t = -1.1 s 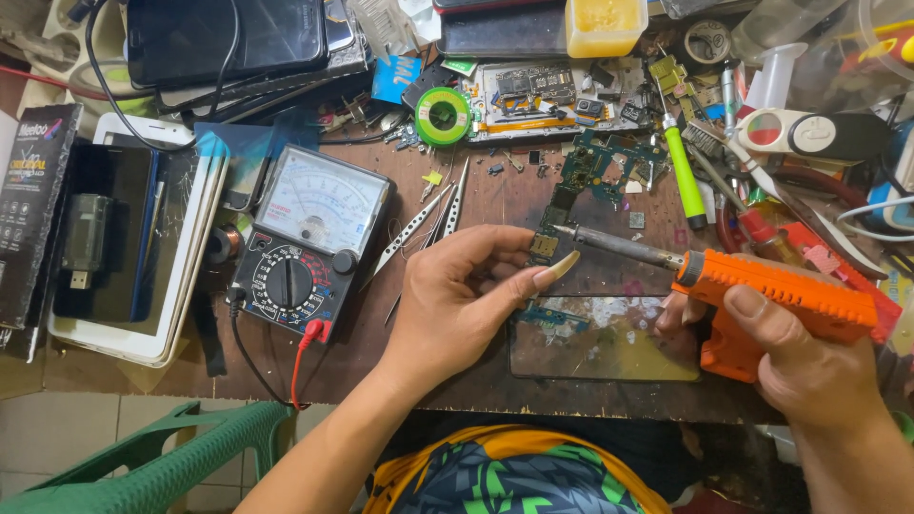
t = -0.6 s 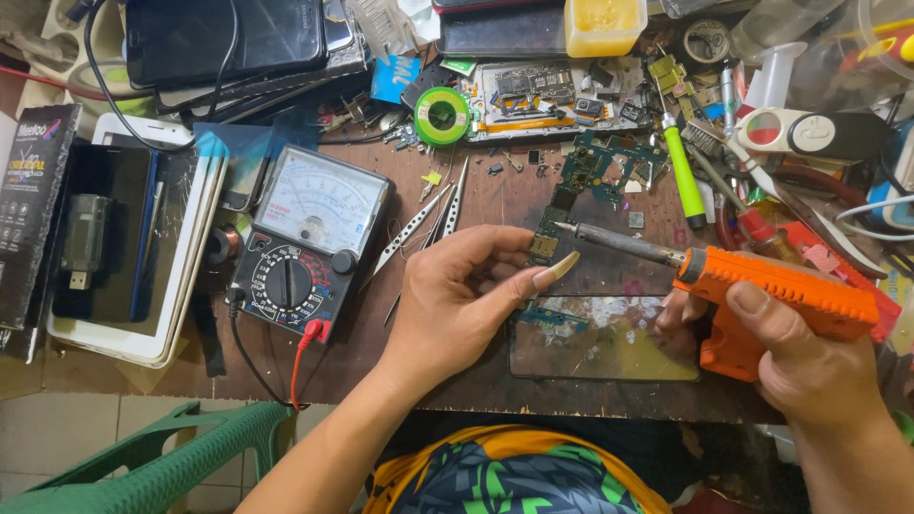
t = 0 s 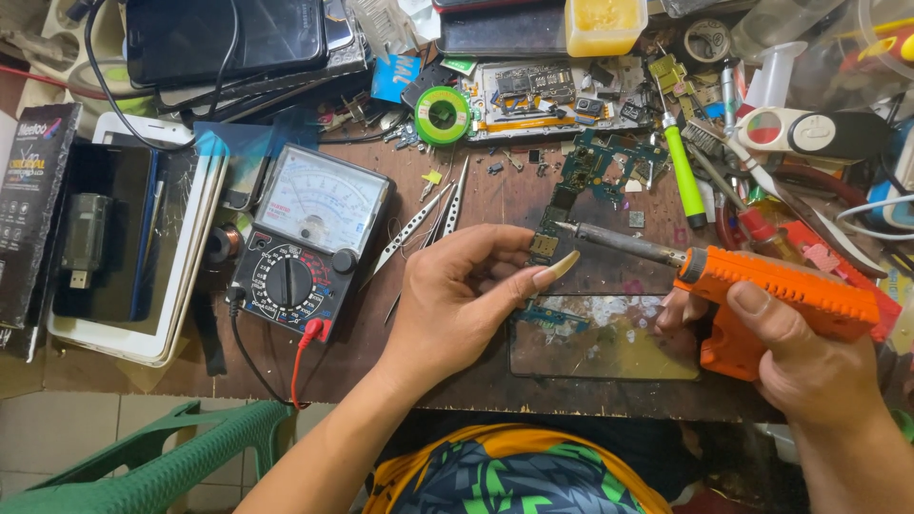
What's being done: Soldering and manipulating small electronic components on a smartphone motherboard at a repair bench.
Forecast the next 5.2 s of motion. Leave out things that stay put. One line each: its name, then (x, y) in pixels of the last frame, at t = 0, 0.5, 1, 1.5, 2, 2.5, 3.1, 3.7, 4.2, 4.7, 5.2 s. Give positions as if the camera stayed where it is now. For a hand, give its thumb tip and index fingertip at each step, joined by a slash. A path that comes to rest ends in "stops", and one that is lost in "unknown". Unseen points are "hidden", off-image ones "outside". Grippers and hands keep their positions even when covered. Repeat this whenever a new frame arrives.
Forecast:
orange soldering gun: (751, 294) (750, 298) (755, 294) (770, 290) (769, 289) (766, 289) (745, 291) stops
right hand: (736, 287)/(700, 268) (733, 288)/(699, 274) (739, 285)/(700, 266) (762, 285)/(702, 306) (755, 285)/(699, 307) (747, 282)/(698, 303) (724, 281)/(690, 273) (725, 279)/(690, 271) (724, 281)/(686, 273) (725, 282)/(697, 270) (726, 281)/(701, 270)

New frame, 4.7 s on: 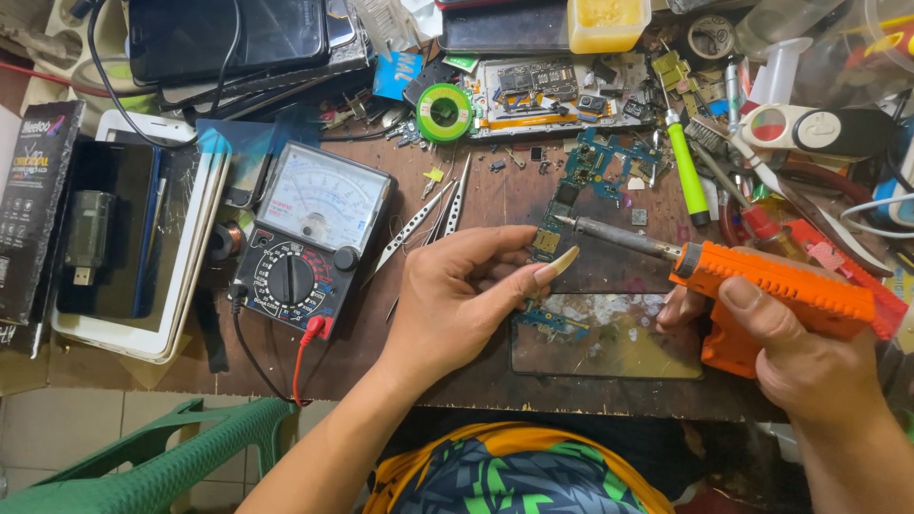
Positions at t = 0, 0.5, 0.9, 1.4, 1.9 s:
orange soldering gun: (748, 290) (749, 289) (752, 288) (754, 293) (786, 433)
right hand: (728, 281)/(699, 269) (729, 279)/(704, 268) (730, 280)/(700, 266) (740, 290)/(699, 271) (735, 423)/(735, 398)

